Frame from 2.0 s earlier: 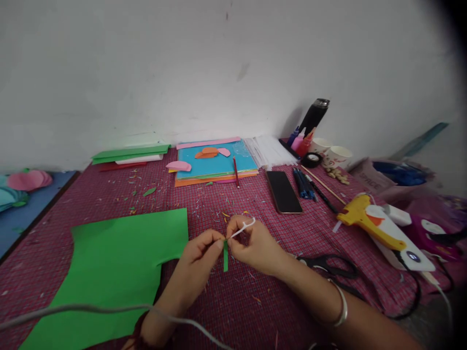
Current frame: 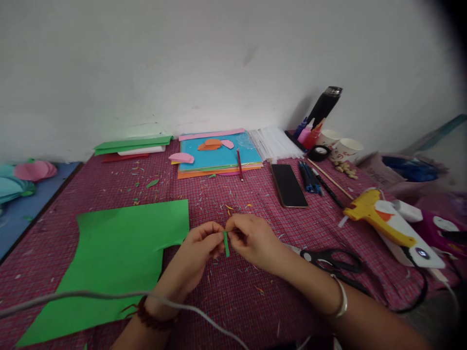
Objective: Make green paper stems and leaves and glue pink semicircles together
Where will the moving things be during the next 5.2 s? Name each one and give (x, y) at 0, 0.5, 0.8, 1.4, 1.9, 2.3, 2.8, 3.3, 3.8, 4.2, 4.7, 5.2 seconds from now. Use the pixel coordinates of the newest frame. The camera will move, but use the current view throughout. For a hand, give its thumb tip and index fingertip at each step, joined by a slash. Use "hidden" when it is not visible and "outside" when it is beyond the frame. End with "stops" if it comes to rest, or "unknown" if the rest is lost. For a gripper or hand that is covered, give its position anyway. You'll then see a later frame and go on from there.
white dental floss pick: hidden hidden hidden hidden hidden (239, 238) (240, 231) (241, 224) (242, 217) (247, 222) (240, 236) (226, 231)
thin green paper strip: (226, 243) (223, 240) (228, 240) (229, 234) (226, 247) (222, 236) (229, 242) (225, 248) (226, 229) (229, 240) (223, 238) (224, 239)
left hand: (226, 236)/(224, 240) (224, 235)/(222, 242) (225, 239)/(227, 249) (228, 236)/(229, 240) (226, 237)/(225, 242) (218, 228)/(220, 238) (225, 231)/(224, 245) (226, 236)/(222, 246) (221, 233)/(227, 240) (223, 227)/(225, 242) (223, 227)/(221, 237) (221, 230)/(223, 240)
right hand: (235, 234)/(230, 239) (232, 235)/(227, 241) (237, 235)/(234, 241) (237, 229)/(237, 236) (230, 235)/(231, 243) (244, 215)/(239, 213) (235, 233)/(234, 237) (233, 236)/(228, 243) (230, 227)/(232, 225) (232, 229)/(232, 236) (226, 236)/(227, 233) (229, 235)/(230, 235)

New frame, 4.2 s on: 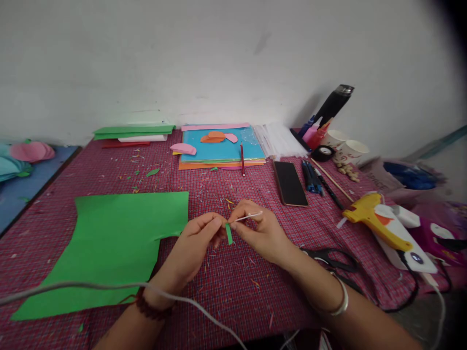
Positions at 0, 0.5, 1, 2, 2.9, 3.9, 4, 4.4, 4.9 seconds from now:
white dental floss pick: (247, 217) (240, 229) (226, 224) hidden (235, 220) (238, 234) (237, 230) (231, 218) (238, 236)
thin green paper strip: (228, 233) (222, 231) (223, 231) (226, 235) (225, 224) (221, 231) (222, 230) (218, 217) (225, 221)
left hand: (224, 219)/(224, 234) (223, 220)/(221, 230) (220, 222)/(222, 233) (226, 225)/(226, 235) (222, 221)/(225, 231) (225, 222)/(222, 230) (224, 221)/(223, 226) (214, 217)/(219, 224) (220, 222)/(227, 226)
right hand: (232, 222)/(232, 229) (226, 229)/(226, 226) (228, 228)/(229, 228) (233, 229)/(232, 233) (238, 212)/(235, 203) (228, 228)/(226, 232) (226, 227)/(227, 227) (236, 215)/(224, 219) (227, 227)/(229, 227)

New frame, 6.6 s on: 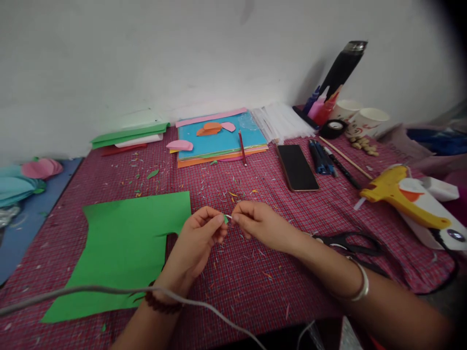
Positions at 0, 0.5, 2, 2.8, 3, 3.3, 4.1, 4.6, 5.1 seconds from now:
white dental floss pick: (231, 217) (230, 220) hidden (251, 207) (255, 196) stops
thin green paper strip: (225, 220) (221, 224) (230, 236) (226, 225) (226, 220) (228, 218) (228, 215) hidden hidden
left hand: (227, 215)/(221, 221) (224, 221)/(219, 219) (234, 229)/(234, 229) (228, 219)/(226, 224) (229, 217)/(227, 219) (227, 215)/(228, 218) (226, 215)/(229, 216) (240, 232)/(227, 233) (241, 239)/(229, 231)
right hand: (234, 216)/(237, 226) (233, 222)/(233, 230) (234, 228)/(241, 234) (240, 210)/(237, 213) (226, 227)/(232, 232) (229, 222)/(233, 229) (228, 222)/(231, 226) (232, 233)/(235, 238) (233, 238)/(237, 243)

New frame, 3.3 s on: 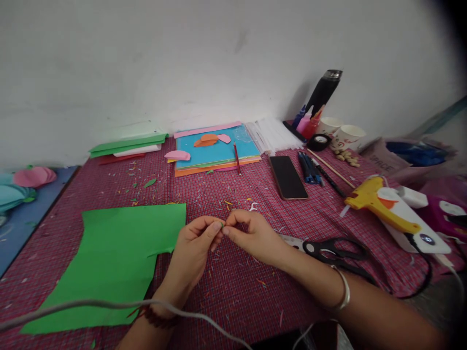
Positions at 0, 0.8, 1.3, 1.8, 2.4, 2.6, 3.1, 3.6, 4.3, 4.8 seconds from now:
thin green paper strip: (223, 226) (223, 223) hidden hidden (234, 229) (232, 233) (225, 231) (230, 231) (166, 199) (134, 183)
left hand: (223, 223)/(224, 226) (221, 223)/(225, 224) (234, 239)/(222, 240) (236, 246)/(224, 238) (152, 215)/(149, 210) (221, 231)/(219, 225) (222, 233)/(224, 226) (228, 229)/(226, 235) (162, 214)/(163, 224) (139, 178)/(128, 180)
right hand: (224, 229)/(228, 236) (223, 229)/(227, 233) (227, 240)/(230, 245) (228, 245)/(232, 250) (242, 230)/(245, 234) (239, 234)/(240, 238) (234, 237)/(238, 241) (235, 236)/(238, 240) (233, 235)/(227, 241) unknown

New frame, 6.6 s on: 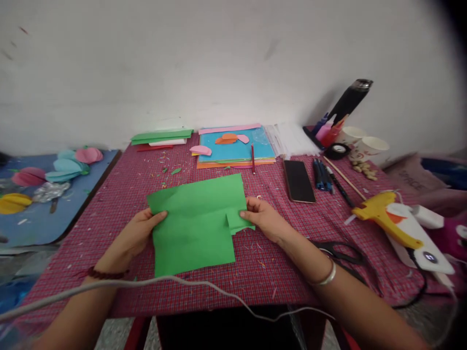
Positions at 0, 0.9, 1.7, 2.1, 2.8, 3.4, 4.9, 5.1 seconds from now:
large green paper sheet: (197, 224) (163, 237) (184, 221) stops
black-handled scissors: (328, 251) (328, 251) (328, 251) (328, 251) (321, 252) (319, 253) (253, 270) (250, 268)
left hand: (173, 217)/(172, 211) (136, 222)/(138, 216) (220, 231)/(217, 208) (210, 258)/(215, 259) (203, 259)/(211, 254) (207, 280)/(220, 264) (221, 294)/(220, 266) (220, 294)/(219, 267)
right hand: (240, 217)/(238, 210) (246, 214)/(244, 212) (298, 262)/(287, 257) (270, 266)/(260, 265) (341, 282)/(332, 259) (339, 280)/(326, 255) (267, 289)/(254, 275) (262, 288)/(251, 273)

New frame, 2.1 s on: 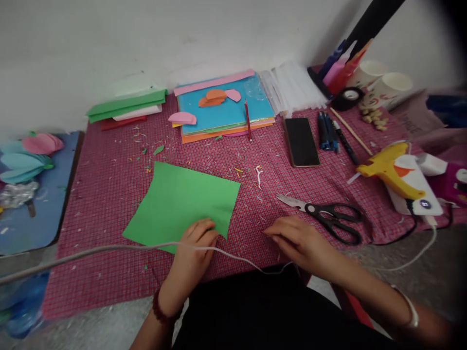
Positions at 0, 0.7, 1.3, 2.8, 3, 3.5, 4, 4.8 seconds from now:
black-handled scissors: (323, 213) (323, 214) (320, 214) (260, 247) (257, 245) (258, 246) (257, 243) (259, 258)
left hand: (214, 237)/(220, 237) (207, 239)/(214, 232) (215, 255)/(225, 240) (230, 264)/(225, 241) (229, 264)/(224, 242) (227, 263)/(222, 241) (225, 262)/(224, 244) (198, 266)/(204, 260)
right hand: (275, 236)/(265, 237) (339, 236)/(333, 218) (337, 234)/(326, 215) (275, 261)/(259, 244) (270, 261)/(256, 243) (269, 259)/(257, 243) (270, 254)/(258, 242) (270, 266)/(255, 246)

